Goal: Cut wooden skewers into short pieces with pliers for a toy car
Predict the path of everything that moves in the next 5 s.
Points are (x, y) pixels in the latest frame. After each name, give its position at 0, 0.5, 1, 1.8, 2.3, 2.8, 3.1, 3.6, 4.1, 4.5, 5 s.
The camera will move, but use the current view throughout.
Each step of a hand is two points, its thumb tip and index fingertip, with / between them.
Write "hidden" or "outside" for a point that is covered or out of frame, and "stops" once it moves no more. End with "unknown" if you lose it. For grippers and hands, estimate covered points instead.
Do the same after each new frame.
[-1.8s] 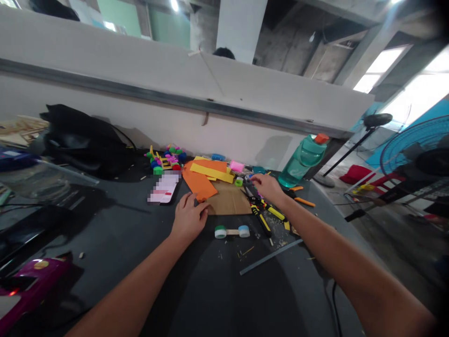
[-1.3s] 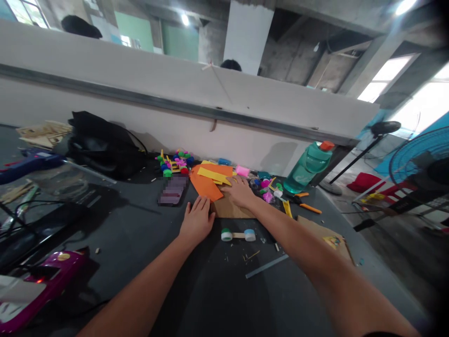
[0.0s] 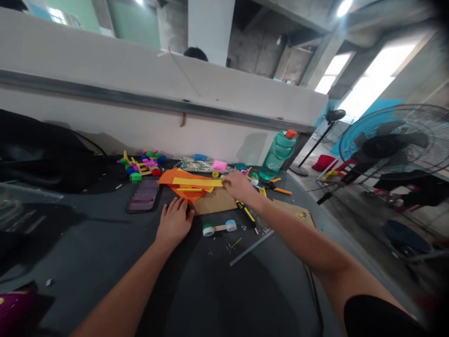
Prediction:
clear plastic wrapper with green print: hidden hidden hidden hidden hidden hidden (226, 167) (236, 153) (250, 237) (262, 248) (259, 256)
wooden skewer: hidden hidden hidden hidden hidden hidden hidden (236, 153) (250, 236) (262, 247) (264, 246)
wooden skewer: hidden hidden hidden hidden hidden hidden hidden (236, 154) (251, 239) (264, 249) (266, 248)
left hand: (190, 210)/(188, 201) (190, 211)/(189, 200) (189, 212)/(188, 202) (188, 211)/(187, 201) (188, 212)/(188, 201) (188, 212)/(188, 202) (187, 212)/(188, 202) (187, 211)/(187, 201) (183, 206)/(186, 195) (260, 267)/(262, 270) (252, 264)/(249, 282)
right hand: (228, 183)/(222, 185) (257, 229)/(259, 226) (266, 211)/(261, 210) (232, 173)/(233, 168) (229, 166)/(229, 163) unknown

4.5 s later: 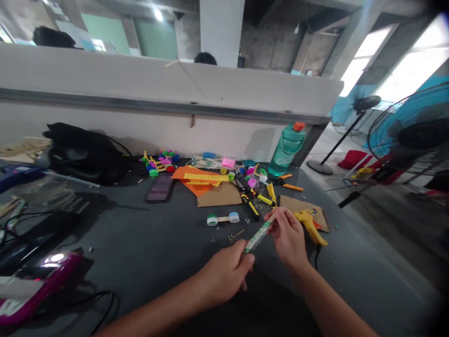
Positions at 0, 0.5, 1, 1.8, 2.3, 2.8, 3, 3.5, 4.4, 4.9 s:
clear plastic wrapper with green print: (258, 236) (255, 243) (250, 233) (216, 186) (236, 215) (234, 167) hidden hidden hidden (240, 162)
wooden skewer: (258, 235) (261, 235) (262, 219) (287, 234) (259, 231) (233, 185) (228, 205) (226, 196) (178, 187) (182, 187)
wooden skewer: (260, 237) (262, 236) (264, 220) (290, 237) (261, 231) (235, 186) (229, 205) (232, 195) (180, 187) (185, 187)
left hand: (254, 252)/(257, 256) (249, 251)/(246, 268) (247, 238)/(244, 254) (217, 208)/(219, 214) (230, 225)/(234, 230) (198, 208)/(200, 196) (208, 208)/(213, 204) (218, 212)/(219, 223) (193, 193)/(188, 211) (194, 196)/(191, 213)
right hand: (278, 210)/(275, 215) (268, 217)/(266, 230) (266, 219)/(255, 222) (311, 196)/(309, 205) (241, 195)/(242, 200) (228, 155)/(226, 158) (223, 172)/(219, 173) (224, 193)/(222, 199) (241, 170)/(242, 166) (242, 165)/(243, 160)

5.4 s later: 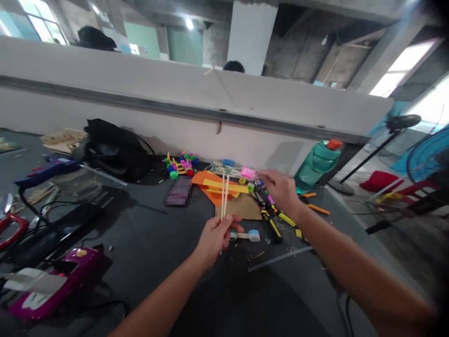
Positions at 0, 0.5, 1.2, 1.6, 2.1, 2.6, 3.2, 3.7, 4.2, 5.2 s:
clear plastic wrapper with green print: (262, 180) (247, 257) (269, 251) (268, 239) (261, 254) (264, 253) (267, 264) (262, 253) (262, 255) (265, 242)
wooden skewer: (222, 206) (227, 212) (254, 222) (237, 209) (253, 220) (259, 223) (272, 252) (258, 225) (261, 229) (241, 211)
wooden skewer: (226, 206) (230, 212) (257, 224) (240, 210) (256, 222) (262, 226) (276, 256) (263, 229) (267, 232) (245, 213)
left hand: (235, 214)/(239, 223) (244, 224)/(242, 229) (271, 261)/(261, 249) (257, 237)/(251, 232) (263, 251)/(258, 257) (260, 255)/(260, 257) (262, 255)/(267, 250) (259, 252)/(260, 250) (257, 251)/(260, 252) (250, 235)/(246, 240)
right hand: (263, 180)/(255, 179) (266, 270)/(251, 268) (287, 244)/(288, 237) (296, 247)/(299, 246) (271, 272)/(261, 276) (270, 257)/(269, 259) (270, 255)/(267, 253) (268, 256)/(265, 255) (265, 260)/(273, 246) (280, 244)/(278, 239)

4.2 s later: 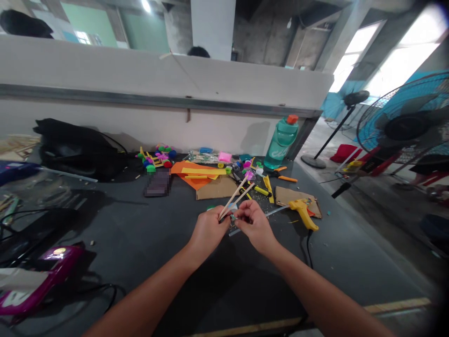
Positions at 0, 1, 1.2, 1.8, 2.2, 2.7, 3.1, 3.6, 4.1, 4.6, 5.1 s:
clear plastic wrapper with green print: (234, 218) (235, 208) (238, 195) hidden hidden hidden hidden hidden hidden hidden hidden
wooden skewer: (232, 198) (212, 186) (193, 187) (180, 186) (231, 212) (257, 205) stops
wooden skewer: (237, 200) (216, 188) (197, 187) (182, 186) (233, 214) (258, 207) (258, 205) stops
left hand: (229, 216)/(233, 217) (222, 204)/(220, 210) (206, 191)/(208, 196) (190, 189)/(198, 194) (237, 214)/(236, 231) (239, 222)/(241, 227) (239, 223)/(236, 229) (236, 220)/(232, 226) (234, 219)/(231, 223) (234, 217)/(231, 222) (230, 214)/(227, 226)
right hand: (236, 221)/(242, 209) (247, 207)/(245, 203) (253, 200)/(250, 198) (195, 171)/(187, 163) (233, 207)/(230, 207) (266, 195)/(265, 198) (257, 201)/(255, 202) (259, 200)/(258, 201) (257, 203)/(254, 202) (257, 202)/(255, 202) (254, 205)/(251, 203)

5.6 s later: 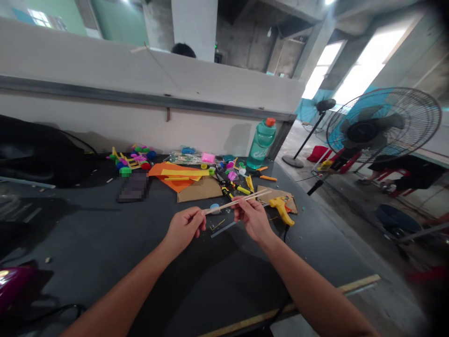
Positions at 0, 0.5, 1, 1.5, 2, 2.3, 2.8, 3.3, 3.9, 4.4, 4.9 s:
wooden skewer: (235, 203) (178, 166) (184, 174) (223, 203) (212, 207) (212, 207) (217, 208) (230, 213) (215, 199) (185, 173) (200, 184)
wooden skewer: (243, 202) (242, 183) (224, 180) stops
left hand: (205, 211)/(203, 226) (153, 188)/(157, 196) (162, 192)/(167, 202) (212, 219)/(213, 226) (199, 205)/(201, 203) (198, 205)/(201, 202) (195, 204)/(194, 218) (207, 212)/(204, 224) (192, 201)/(191, 216) (176, 195)/(177, 200) (178, 194)/(181, 204)
right hand: (240, 200)/(234, 200) (237, 181)/(231, 179) (218, 186)/(214, 181) (234, 196)/(226, 196) (220, 212)/(212, 210) (222, 210)/(215, 207) (225, 210)/(220, 210) (219, 216)/(216, 217) (241, 193)/(238, 192) (245, 191)/(245, 205) (221, 204)/(226, 214)

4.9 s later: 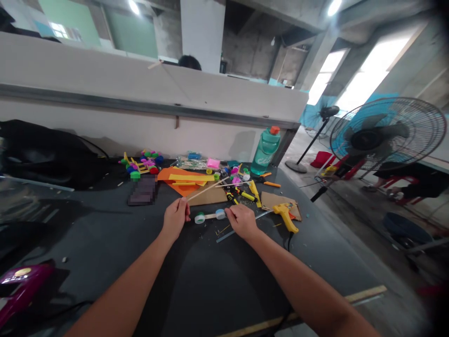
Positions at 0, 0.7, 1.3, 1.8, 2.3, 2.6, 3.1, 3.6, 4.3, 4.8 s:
wooden skewer: (207, 189) (196, 189) stops
black and yellow pliers: (233, 198) (233, 198) (233, 198) (233, 198) (233, 198) (233, 198) (233, 198) (243, 183) (248, 203) (236, 191)
right hand: (227, 210)/(231, 219) (230, 207)/(229, 208) (221, 217)/(220, 211) (221, 220)/(218, 211) (222, 220)/(220, 210) (220, 220)/(218, 211) (233, 205)/(241, 189) (240, 183)/(238, 196) (248, 211)/(252, 203) (236, 199)/(243, 187)

